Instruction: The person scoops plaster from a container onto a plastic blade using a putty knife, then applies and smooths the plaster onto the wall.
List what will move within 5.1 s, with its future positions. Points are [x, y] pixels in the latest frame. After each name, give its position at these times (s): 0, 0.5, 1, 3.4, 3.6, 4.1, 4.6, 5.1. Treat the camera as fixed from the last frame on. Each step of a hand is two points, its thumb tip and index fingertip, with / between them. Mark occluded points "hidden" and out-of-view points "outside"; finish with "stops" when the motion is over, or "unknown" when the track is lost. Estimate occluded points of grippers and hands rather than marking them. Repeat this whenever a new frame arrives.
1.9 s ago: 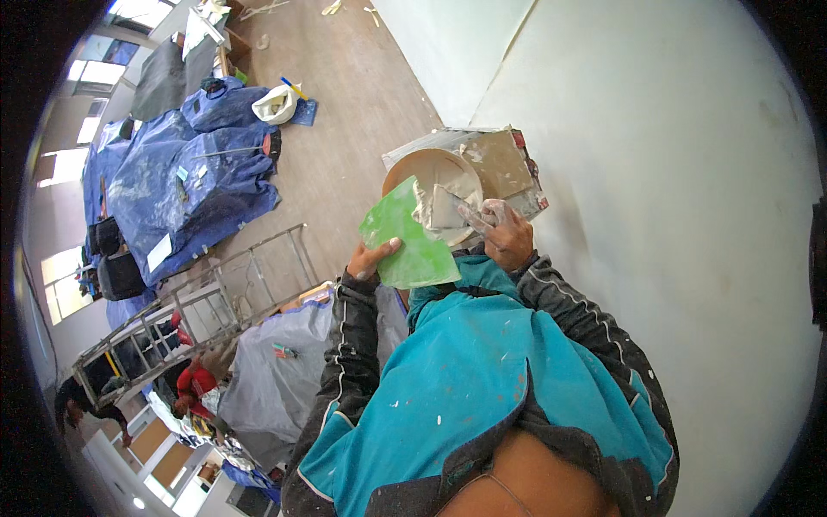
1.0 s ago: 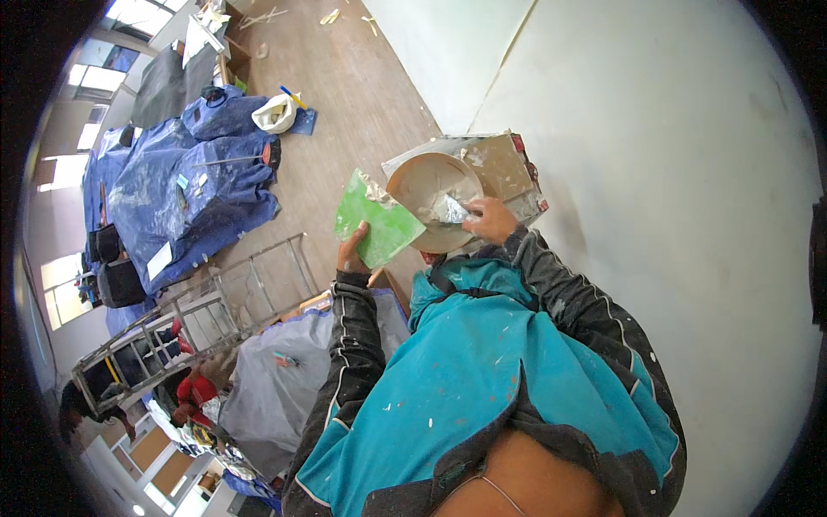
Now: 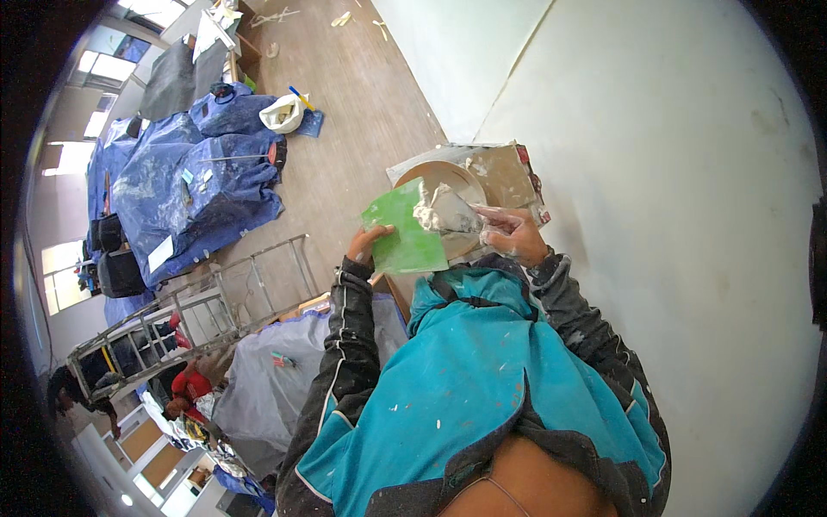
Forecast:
green plastic blade: [403, 231] [405, 228] [422, 208] [635, 109] [654, 101] [661, 116] [622, 66] [662, 155]
metal putty knife: [464, 215] [479, 213] hidden hidden hidden [464, 253] hidden hidden
left hand: [385, 227]/[392, 222] [379, 225]/[393, 225] [389, 217]/[387, 199] [464, 123]/[474, 125] [461, 116]/[471, 118] [391, 252]/[398, 244] [410, 101]/[420, 104] unknown
right hand: [486, 236]/[475, 209] [495, 234]/[492, 208] [473, 242]/[480, 207] [658, 135]/[640, 118] [670, 130]/[651, 113] [700, 125]/[676, 105] [668, 99]/[644, 91] [711, 158]/[689, 138]

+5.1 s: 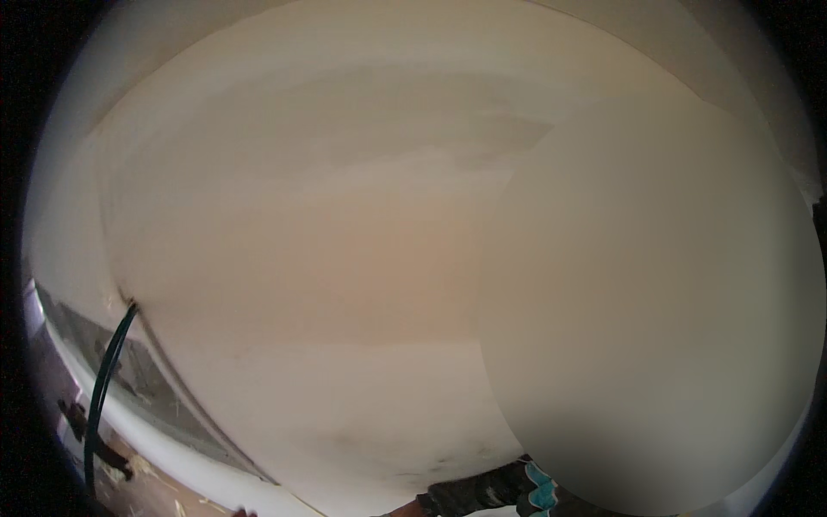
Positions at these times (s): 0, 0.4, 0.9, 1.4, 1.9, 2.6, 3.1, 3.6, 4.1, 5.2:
green plastic blade: outside outside [525, 516] [647, 453] [769, 281] [764, 270] [748, 229] [743, 263] [789, 240] hidden
left hand: outside [469, 437]/[443, 388] [447, 422]/[412, 371] [464, 383]/[429, 326] unknown
right hand: [427, 510]/[413, 509] outside [535, 514]/[515, 513] [658, 463]/[650, 453] [763, 298]/[766, 280] [761, 275]/[766, 252] [748, 257]/[757, 220] [749, 303]/[749, 261] [788, 257]/[787, 228] unknown

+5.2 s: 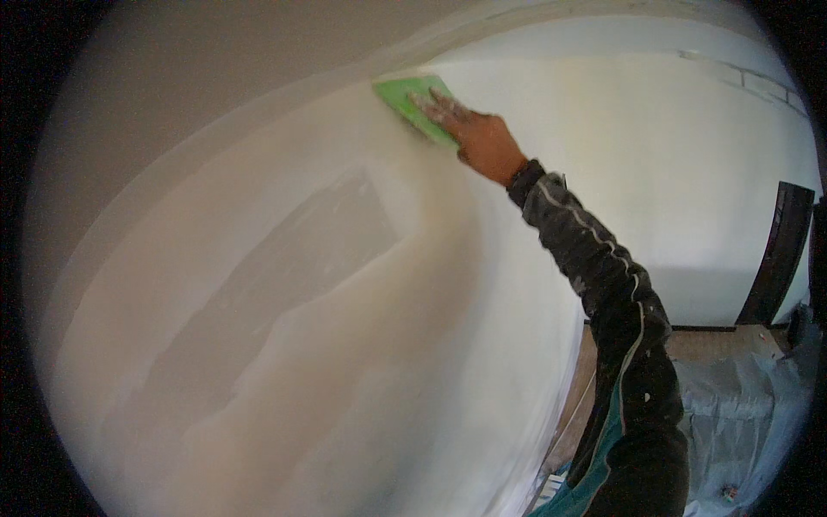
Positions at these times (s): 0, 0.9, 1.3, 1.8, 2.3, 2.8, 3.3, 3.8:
green plastic blade: [419, 105] [531, 161] [573, 126] [552, 93] [570, 88] [659, 116] [655, 72] [652, 80]
right hand: [468, 145]/[423, 103] [562, 189]/[542, 148] [604, 162]/[582, 120] [588, 137]/[562, 88] [604, 137]/[583, 81] [680, 154]/[674, 99] [679, 129]/[672, 67] [680, 131]/[671, 72]

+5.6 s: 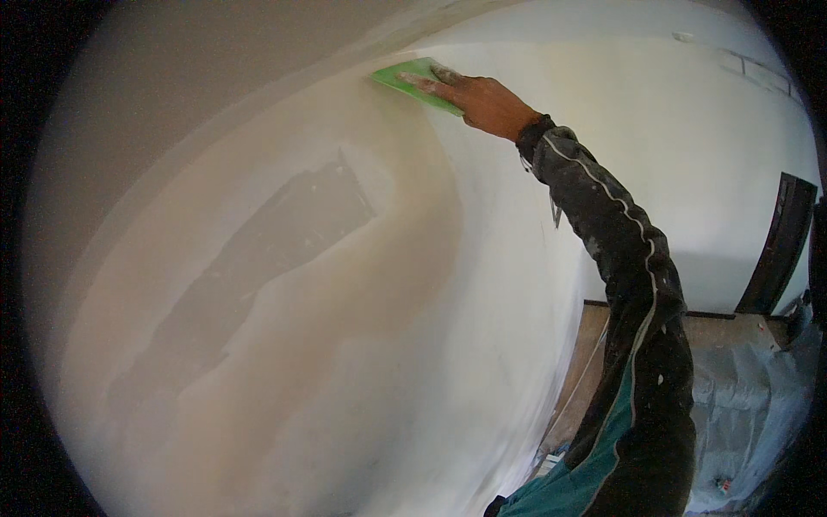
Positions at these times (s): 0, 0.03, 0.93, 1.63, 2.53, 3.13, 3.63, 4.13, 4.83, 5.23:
green plastic blade: [417, 83] [417, 82] [393, 93] [404, 71] [439, 47] [506, 77] [405, 123] [457, 126] [468, 121] [445, 141]
left hand: outside outside [221, 467]/[191, 456] [212, 454]/[183, 445] outside unknown
right hand: [464, 100]/[414, 76] [463, 100]/[414, 75] [435, 109]/[391, 90] [422, 103]/[405, 63] [500, 72]/[447, 38] [527, 122]/[509, 64] [455, 149]/[407, 105] [495, 141]/[451, 118] [474, 164]/[474, 128] [485, 172]/[450, 125]

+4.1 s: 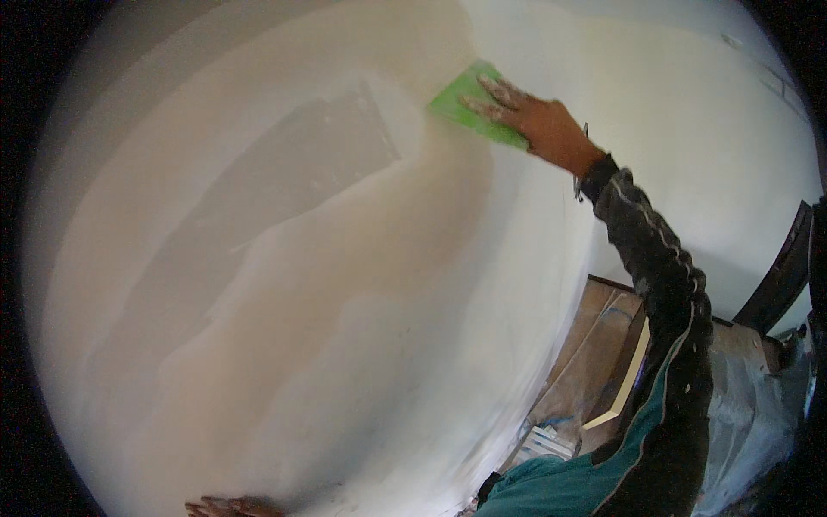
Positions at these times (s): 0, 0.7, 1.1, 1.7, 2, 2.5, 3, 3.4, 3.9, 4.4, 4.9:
green plastic blade: [477, 103] [489, 98] [462, 121] [470, 183] [442, 236] [447, 230] [461, 189] [423, 252] [450, 223] [490, 218] [408, 272]
left hand: [237, 504]/[200, 494] [241, 500]/[207, 490] [240, 499]/[202, 490] [244, 495]/[211, 487] [243, 492]/[213, 485] [247, 495]/[215, 488] [246, 497]/[218, 490] [250, 501]/[221, 492] [248, 501]/[221, 493] [251, 503]/[222, 495] [252, 506]/[226, 500]
right hand: [516, 122]/[470, 96] [491, 144]/[495, 105] [501, 156]/[468, 106] [499, 221]/[478, 174] [465, 274]/[453, 231] [466, 257]/[446, 219] [497, 211]/[461, 172] [439, 299]/[436, 244] [468, 256]/[458, 210] [495, 252]/[487, 200] [428, 321]/[417, 253]

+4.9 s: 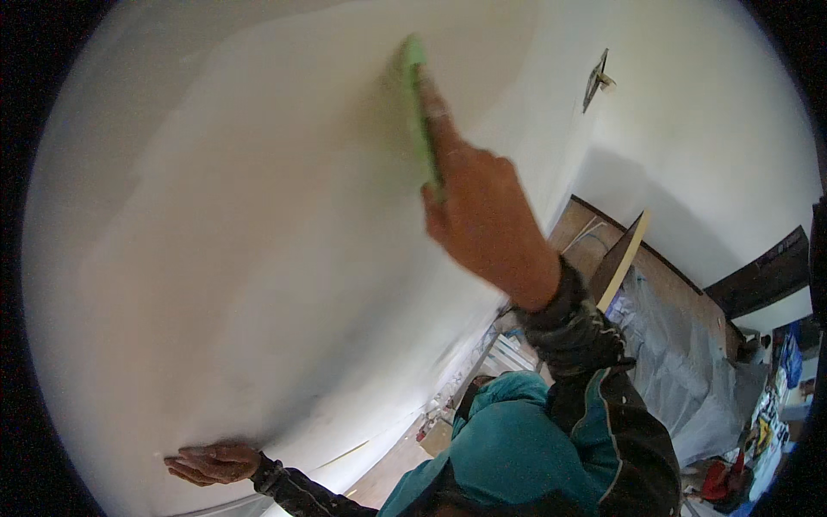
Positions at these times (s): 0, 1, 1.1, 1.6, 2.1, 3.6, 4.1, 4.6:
green plastic blade: [419, 110] [474, 82] [518, 42] [363, 153] [520, 47] outside outside [364, 10]
left hand: [208, 451]/[178, 450] [218, 447]/[185, 444] [219, 447]/[184, 442] [219, 450]/[188, 445] [220, 444]/[186, 441] [191, 418]/[154, 410] unknown
right hand: [436, 187]/[440, 82] [486, 151]/[477, 64] [519, 95]/[525, 20] [387, 227]/[374, 130] [518, 99]/[527, 28] outside [516, 28]/outside [370, 102]/outside

